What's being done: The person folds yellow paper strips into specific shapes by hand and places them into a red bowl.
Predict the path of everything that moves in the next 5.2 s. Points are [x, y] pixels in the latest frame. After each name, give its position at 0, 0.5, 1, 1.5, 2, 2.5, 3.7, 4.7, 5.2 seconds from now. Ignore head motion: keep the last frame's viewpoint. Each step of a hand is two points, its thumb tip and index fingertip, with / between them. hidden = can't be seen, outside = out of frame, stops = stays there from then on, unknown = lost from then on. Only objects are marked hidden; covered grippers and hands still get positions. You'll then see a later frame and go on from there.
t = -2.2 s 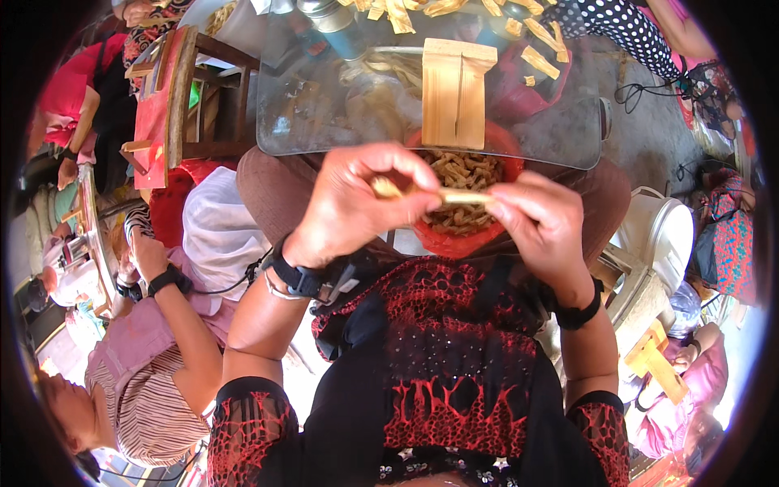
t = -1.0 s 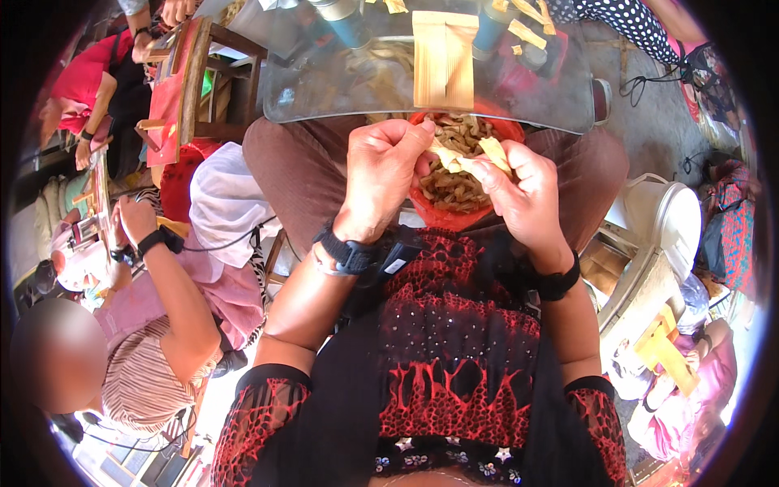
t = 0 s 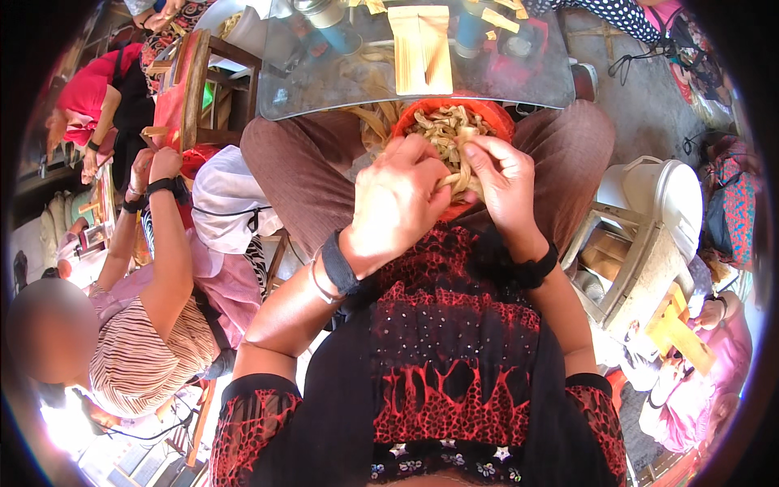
long yellow strip: [463, 174] [474, 177] [461, 156] [448, 147] [441, 165] [422, 148] [413, 91] [539, 108] [480, 228]
left hand: [440, 180]/[442, 175] [449, 183]/[447, 171] [447, 158]/[442, 143] [441, 151]/[426, 126] [415, 168]/[411, 185] [434, 180]/[439, 142] [390, 81]/[386, 90] [453, 197]/[434, 196] [408, 262]/[456, 226]
right hand: [468, 144]/[458, 146] [473, 182]/[471, 166] [472, 164]/[454, 146] [469, 156]/[441, 140] [475, 162]/[464, 152] [454, 150]/[448, 138] [443, 104]/[444, 93] [590, 82]/[568, 64] [456, 259]/[444, 217]

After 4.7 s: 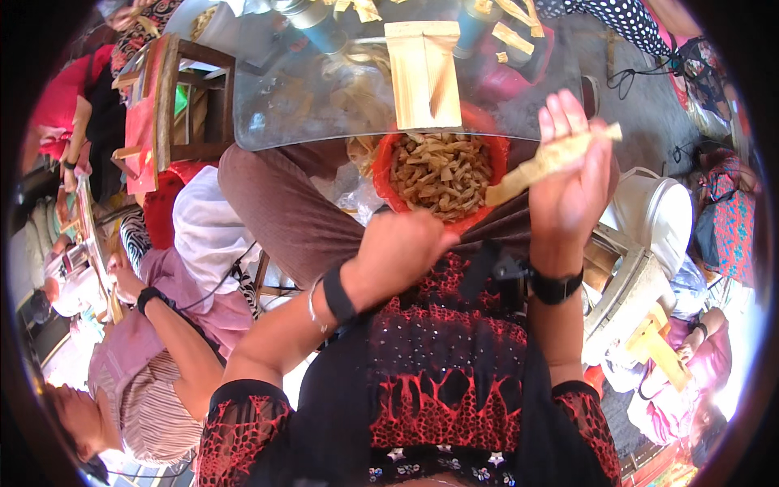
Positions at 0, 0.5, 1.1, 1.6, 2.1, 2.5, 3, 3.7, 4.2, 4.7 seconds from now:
long yellow strip: [550, 161] [479, 300] [508, 342] [525, 338] [485, 313] [410, 261] [457, 253] [464, 272] [474, 241] [451, 268]
left hand: [449, 240]/[429, 239] [404, 316]/[455, 295] [414, 315]/[472, 319] [429, 305]/[486, 320] [433, 289]/[458, 281] [390, 250]/[405, 217] [430, 265]/[434, 259] [442, 269]/[440, 248] [463, 264]/[463, 250] [455, 297]/[434, 282]
right hand: [610, 140]/[590, 114] [454, 327]/[443, 284] [456, 348]/[458, 333] [514, 333]/[493, 275] [509, 347]/[439, 301] [445, 295]/[451, 282] [461, 252]/[470, 238] [464, 262]/[462, 253] [481, 244]/[472, 228] [476, 262]/[471, 252]

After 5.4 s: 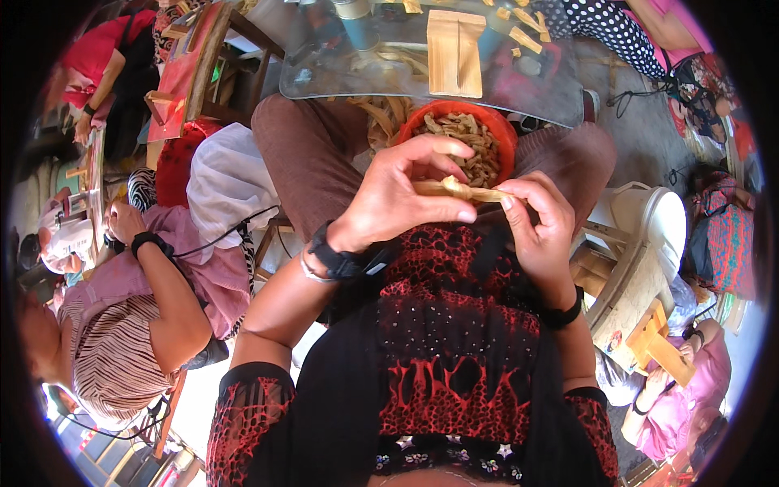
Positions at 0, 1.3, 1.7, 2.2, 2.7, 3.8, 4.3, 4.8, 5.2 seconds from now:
long yellow strip: [460, 190] [498, 109] [498, 85] [441, 152] [443, 73] hidden hidden hidden hidden
short yellow strip offcut: hidden hidden hidden hidden hidden [519, 111] [483, 47] stops
left hand: [465, 216]/[468, 156] [419, 152]/[485, 147] [430, 166]/[491, 158] [431, 168]/[430, 143] [419, 66]/[418, 55] [451, 154]/[448, 139] [436, 152]/[484, 121] [458, 174]/[504, 173] [480, 191]/[517, 174]
right hand: [504, 195]/[506, 186] [482, 147]/[476, 142] [496, 125]/[485, 133] [460, 168]/[460, 146] [469, 81]/[466, 75] [532, 105]/[531, 97] [480, 137]/[471, 120] [487, 178]/[487, 161] [495, 187]/[498, 170]

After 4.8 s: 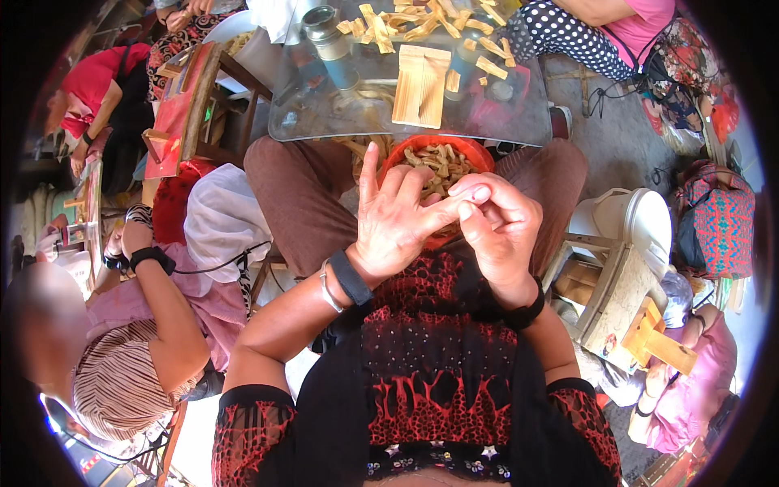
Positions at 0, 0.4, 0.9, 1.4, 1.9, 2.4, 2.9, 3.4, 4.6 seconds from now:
left hand: [434, 203]/[475, 198] [456, 217]/[487, 197] [463, 217]/[499, 195] [454, 215]/[487, 185] [364, 169]/[366, 166] [364, 161]/[361, 155] [422, 187]/[457, 169] [443, 215]/[463, 191] [438, 211]/[455, 183]
right hand: [457, 204]/[456, 189] [465, 211]/[466, 196] [480, 209]/[475, 206] [520, 176]/[483, 178] [491, 178]/[482, 186] [477, 180]/[471, 182] [467, 175]/[452, 171] [468, 178]/[455, 186] [457, 189]/[450, 182]

